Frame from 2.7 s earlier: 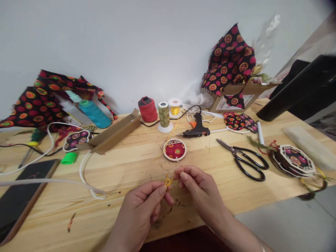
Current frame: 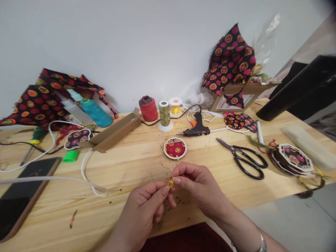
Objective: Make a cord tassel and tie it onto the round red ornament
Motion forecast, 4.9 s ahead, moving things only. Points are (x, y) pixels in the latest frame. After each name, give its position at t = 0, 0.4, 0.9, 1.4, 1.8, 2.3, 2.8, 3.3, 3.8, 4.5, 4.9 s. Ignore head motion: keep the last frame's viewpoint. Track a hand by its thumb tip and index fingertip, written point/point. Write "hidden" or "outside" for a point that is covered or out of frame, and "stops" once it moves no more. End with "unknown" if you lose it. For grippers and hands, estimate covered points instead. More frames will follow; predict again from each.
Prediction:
left hand: (170, 185)/(174, 204) (169, 184)/(173, 202) (170, 184)/(173, 204) (171, 184)/(173, 204) (173, 184)/(174, 202) (173, 186)/(174, 200) (170, 184)/(171, 196) (171, 187)/(173, 202) (171, 186)/(173, 202) (172, 187)/(173, 198) (172, 188)/(173, 201)
right hand: (172, 179)/(173, 180) (175, 179)/(171, 182) (180, 180)/(171, 184) (180, 183)/(170, 185) (177, 185)/(172, 187) (177, 185)/(181, 175) (177, 177)/(178, 181) (171, 180)/(172, 183) (174, 181)/(175, 187) (176, 180)/(175, 188) (174, 184)/(174, 190)

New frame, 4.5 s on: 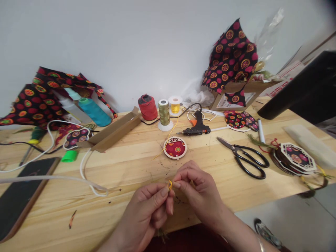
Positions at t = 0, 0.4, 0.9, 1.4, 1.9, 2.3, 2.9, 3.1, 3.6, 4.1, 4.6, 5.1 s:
left hand: (171, 188)/(173, 199) (171, 188)/(172, 201) (169, 187)/(172, 197) (167, 189)/(172, 207) (167, 186)/(169, 199) (168, 186)/(170, 203) (169, 192)/(168, 213) (167, 194)/(168, 211) (168, 193)/(170, 210) (166, 186)/(174, 189) (172, 189)/(174, 206) (170, 191)/(172, 207)
right hand: (176, 180)/(175, 188) (174, 184)/(173, 190) (173, 186)/(173, 179) (175, 177)/(178, 184) (193, 157)/(188, 164) (174, 179)/(169, 184) (182, 169)/(187, 180) (205, 149)/(201, 161) (170, 188)/(172, 191) (173, 180)/(177, 188) stops

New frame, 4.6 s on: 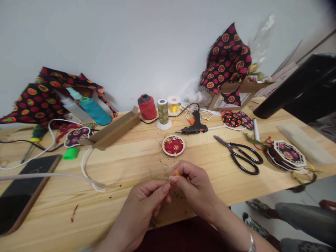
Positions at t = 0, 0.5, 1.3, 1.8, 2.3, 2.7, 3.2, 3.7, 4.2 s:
green thread tassel with yellow cord: (171, 182) (169, 183) (167, 185) (168, 184) (166, 180) (172, 175) (169, 183) stops
left hand: (170, 183)/(172, 199) (169, 185)/(170, 201) (167, 184)/(170, 195) (167, 186)/(168, 202) (153, 187)/(150, 201) (139, 186)/(146, 175) (171, 180)/(174, 196) (171, 183)/(172, 196) (170, 182)/(171, 194)
right hand: (172, 177)/(175, 184) (172, 177)/(175, 183) (169, 188)/(158, 182) (176, 180)/(170, 186) (184, 168)/(180, 174) (186, 168)/(181, 174) (176, 181)/(171, 188) (176, 176)/(170, 183) (175, 177)/(170, 182)

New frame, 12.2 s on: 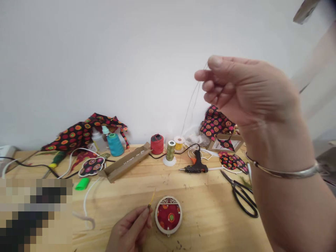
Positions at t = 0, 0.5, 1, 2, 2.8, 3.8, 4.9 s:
green thread tassel with yellow cord: (150, 205) (150, 204) (157, 206) (166, 202) (172, 208) (173, 207) (174, 212)
thin green thread strand: (193, 99) (218, 196) (192, 194) (174, 208) (182, 216) (176, 217) (172, 226)
left hand: (150, 212)/(149, 216) (150, 211)/(151, 215) (158, 212)/(158, 215) (165, 205)/(168, 202) (171, 212)/(176, 207) (172, 209)/(175, 207) (171, 218)/(176, 216)
right hand: (209, 63)/(208, 70) (234, 202)/(232, 204) (204, 195)/(198, 195) (184, 212)/(179, 219) (187, 215)/(182, 221) (177, 220)/(176, 227) (182, 237)/(178, 247)

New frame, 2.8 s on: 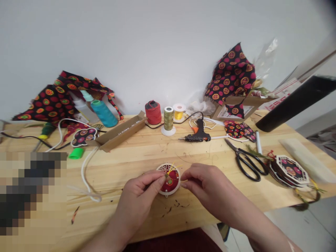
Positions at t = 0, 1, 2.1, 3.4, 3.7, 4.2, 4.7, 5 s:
green thread tassel with yellow cord: (167, 175) (167, 175) (169, 179) (167, 178) (167, 178) (178, 197) (165, 175) (166, 177)
thin green thread strand: (177, 182) (170, 183) (167, 191) (164, 191) (164, 192) (175, 189) (166, 188) (167, 189)
left hand: (166, 178)/(171, 174) (166, 176)/(170, 174) (166, 184)/(171, 182) (161, 183)/(167, 182) (163, 183)/(168, 182) (173, 198)/(179, 204) (163, 178)/(167, 176) (162, 182)/(169, 178)
right hand: (183, 182)/(178, 186) (172, 186)/(171, 192) (176, 200)/(172, 208) (171, 208)/(169, 219) (176, 211)/(168, 217) (176, 179)/(174, 190) (172, 195)/(171, 210) (175, 199)/(170, 211)

